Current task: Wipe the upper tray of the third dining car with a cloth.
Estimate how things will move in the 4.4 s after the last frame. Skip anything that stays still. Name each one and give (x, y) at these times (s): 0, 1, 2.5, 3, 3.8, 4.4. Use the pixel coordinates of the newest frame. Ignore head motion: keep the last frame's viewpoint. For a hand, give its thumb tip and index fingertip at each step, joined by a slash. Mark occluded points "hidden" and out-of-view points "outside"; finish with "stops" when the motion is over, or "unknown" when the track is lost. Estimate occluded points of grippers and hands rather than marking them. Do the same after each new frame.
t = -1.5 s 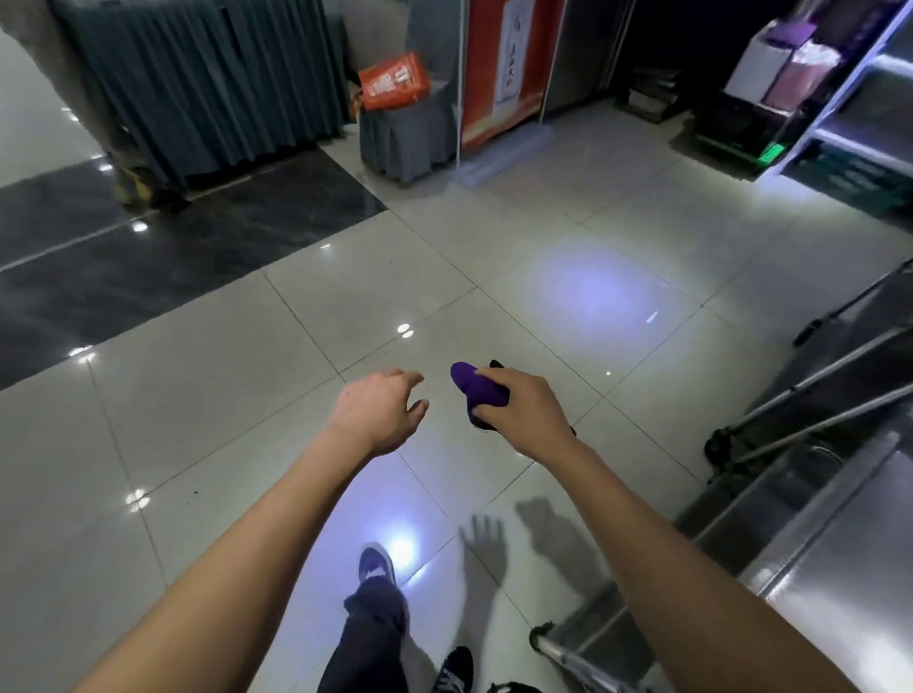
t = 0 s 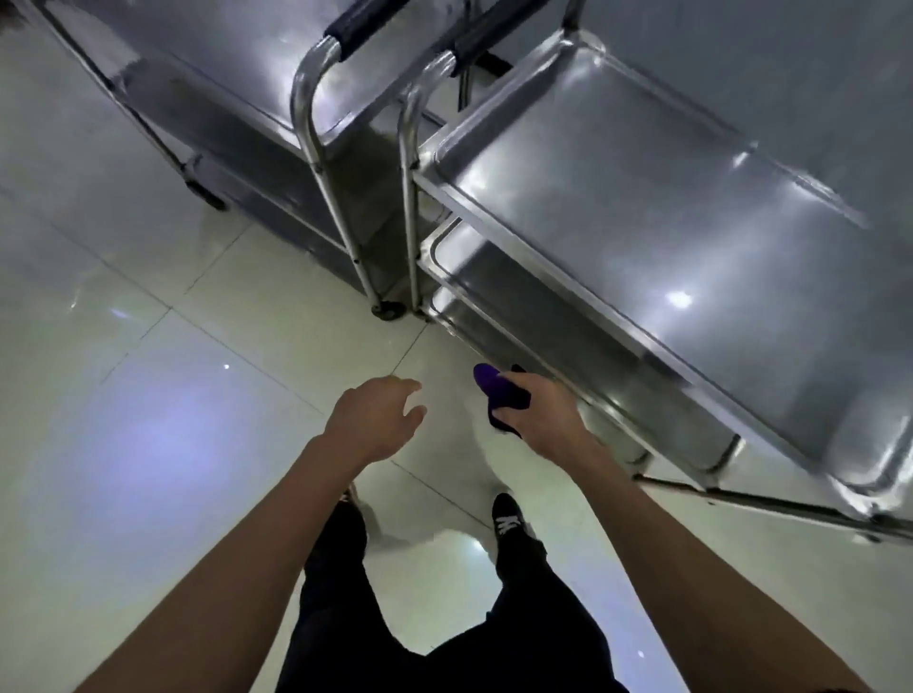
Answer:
purple cloth: (501, 393) (396, 457) (482, 341) (485, 342) (457, 308) (489, 337)
left hand: (423, 402)/(417, 377) (336, 411)/(352, 397) (439, 333)/(450, 324) (430, 328)/(441, 316) (422, 322)/(430, 319) (453, 339)/(459, 328)
right hand: (495, 413)/(500, 378) (383, 468)/(395, 447) (473, 337)/(487, 329) (472, 336)/(489, 327) (444, 305)/(456, 291) (480, 335)/(492, 322)

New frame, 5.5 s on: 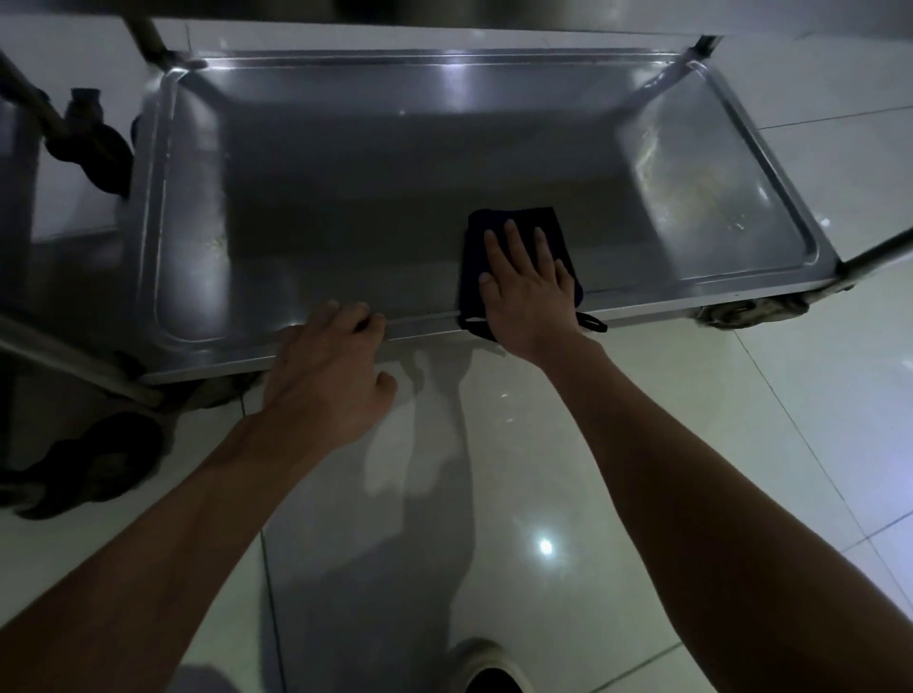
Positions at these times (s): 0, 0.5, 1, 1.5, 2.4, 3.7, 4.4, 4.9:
purple cloth: (515, 267) (413, 265) (225, 244) (321, 231) (546, 232) (214, 206) (387, 284) (380, 307)
left hand: (387, 376)/(378, 321) (238, 354)/(239, 356) (225, 380)/(222, 318) (242, 332)/(237, 340) (407, 305)/(400, 305) (244, 381)/(225, 319) (306, 402)/(298, 333) (297, 406)/(288, 334)
right hand: (486, 275)/(496, 228) (379, 280)/(384, 230) (183, 260)/(178, 213) (289, 242)/(291, 192) (515, 230)/(524, 191) (189, 220)/(173, 189) (368, 305)/(356, 261) (354, 337)/(346, 287)

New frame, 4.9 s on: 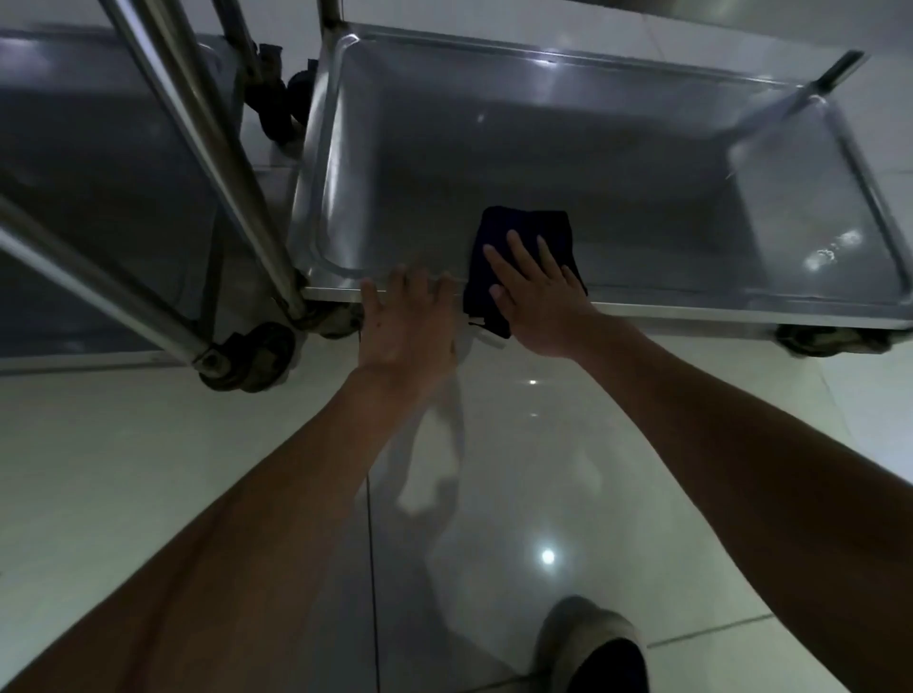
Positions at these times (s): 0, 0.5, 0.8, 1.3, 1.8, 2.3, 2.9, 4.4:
purple cloth: (521, 264) (515, 264) (517, 252) (673, 256) (859, 268) (886, 279) (785, 262) (879, 264)
left hand: (439, 335)/(442, 273) (438, 330)/(444, 276) (455, 298)/(441, 289) (646, 282)/(628, 292) (731, 272)/(697, 277) (723, 302)/(694, 299) (639, 283)/(633, 261) (748, 272)/(731, 272)
right hand: (495, 287)/(492, 243) (490, 286)/(487, 246) (487, 277)/(483, 237) (658, 273)/(640, 240) (851, 272)/(840, 242) (866, 290)/(867, 251) (759, 269)/(769, 228) (859, 262)/(862, 230)

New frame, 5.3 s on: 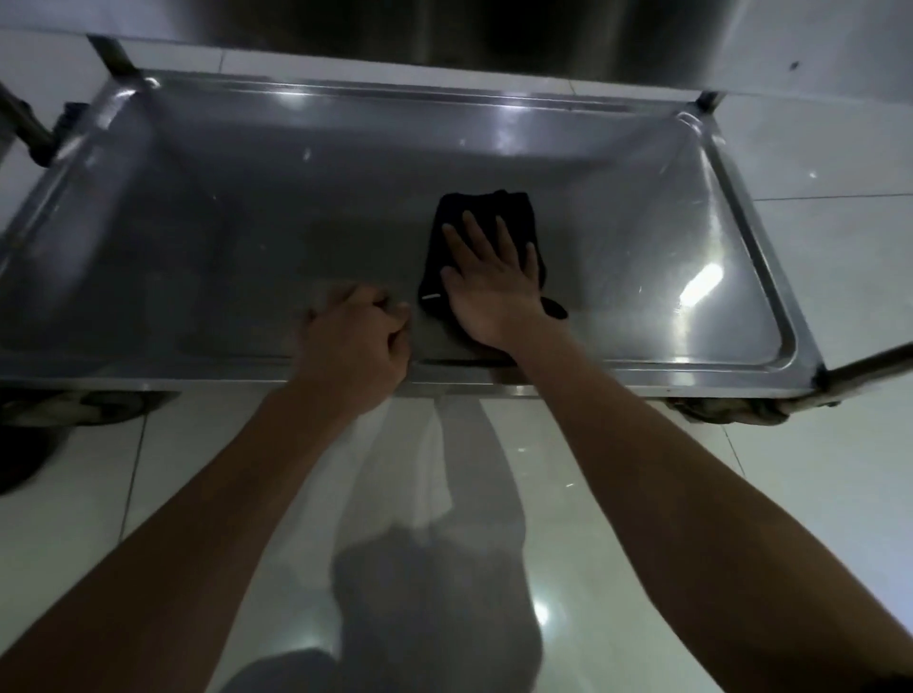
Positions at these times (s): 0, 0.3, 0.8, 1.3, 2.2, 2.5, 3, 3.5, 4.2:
purple cloth: (479, 257) (463, 248) (694, 269) (747, 262) (460, 223) (560, 228) (740, 238) (657, 232) (504, 224)
left hand: (402, 332)/(405, 316) (404, 333)/(402, 321) (600, 313)/(579, 323) (611, 313)/(582, 319) (430, 314)/(426, 285) (455, 299)/(452, 282) (593, 303)/(585, 313) (515, 297)/(500, 281) (442, 324)/(428, 284)
right hand: (445, 264)/(450, 221) (430, 263)/(435, 220) (672, 263)/(680, 226) (716, 254)/(730, 221) (426, 236)/(422, 196) (536, 232)/(536, 193) (719, 234)/(727, 205) (629, 232)/(635, 197) (474, 237)/(476, 196)

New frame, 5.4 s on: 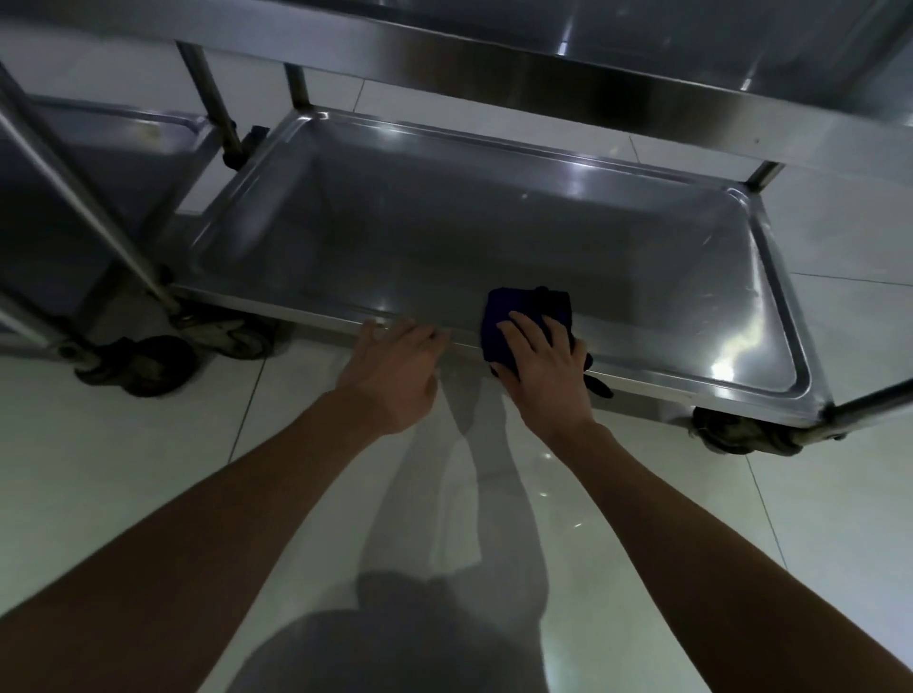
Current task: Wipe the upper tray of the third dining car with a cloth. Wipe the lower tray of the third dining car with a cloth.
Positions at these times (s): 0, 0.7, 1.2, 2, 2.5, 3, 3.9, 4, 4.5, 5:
purple cloth: (528, 329) outside hidden hidden hidden hidden hidden hidden hidden hidden
left hand: (432, 372)/(444, 327) outside unknown
right hand: (498, 364)/(509, 326) outside unknown

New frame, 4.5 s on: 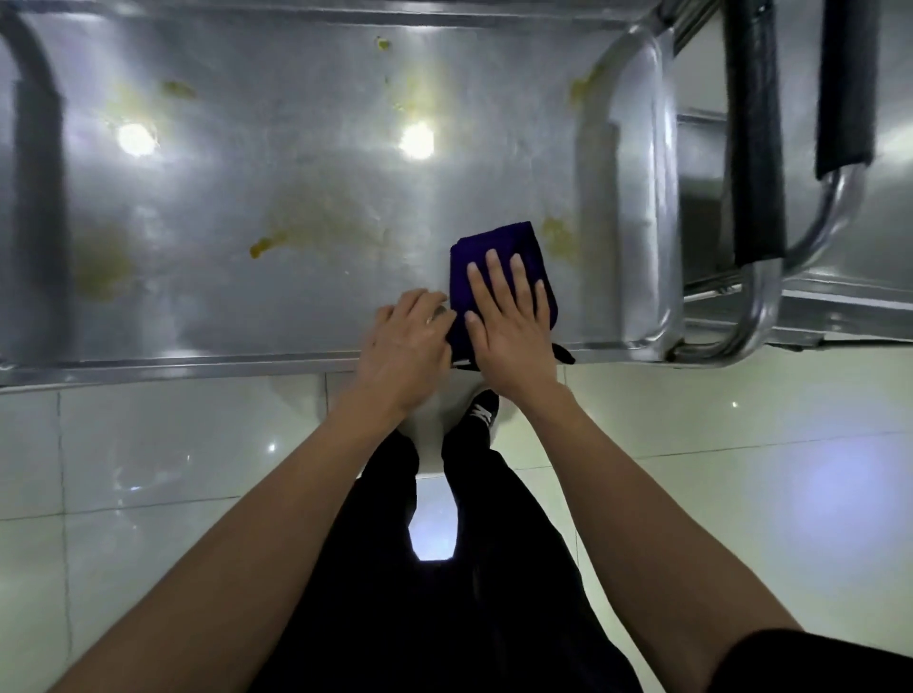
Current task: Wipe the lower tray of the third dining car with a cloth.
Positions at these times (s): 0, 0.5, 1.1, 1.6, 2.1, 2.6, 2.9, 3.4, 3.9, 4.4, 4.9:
purple cloth: (501, 289) (641, 283) (531, 261) (381, 223) (458, 216) (639, 209) (635, 208) (506, 176) (356, 128) (455, 131) (649, 146)
left hand: (441, 339)/(445, 319) (478, 338)/(462, 333) (376, 308)/(373, 309) (326, 320)/(336, 315) (377, 287)/(373, 290) (465, 255)/(451, 253) (463, 254)/(454, 257) (374, 211)/(374, 201) (303, 189)/(306, 180) (381, 179)/(381, 172) (514, 189)/(503, 196)
right hand: (475, 312)/(481, 265) (612, 292)/(632, 251) (502, 272)/(520, 226) (354, 248)/(359, 199) (436, 237)/(441, 190) (616, 218)/(633, 176) (611, 216)/(627, 175) (480, 189)/(493, 144) (332, 155)/(331, 108) (434, 150)/(437, 104) (631, 152)/(646, 113)

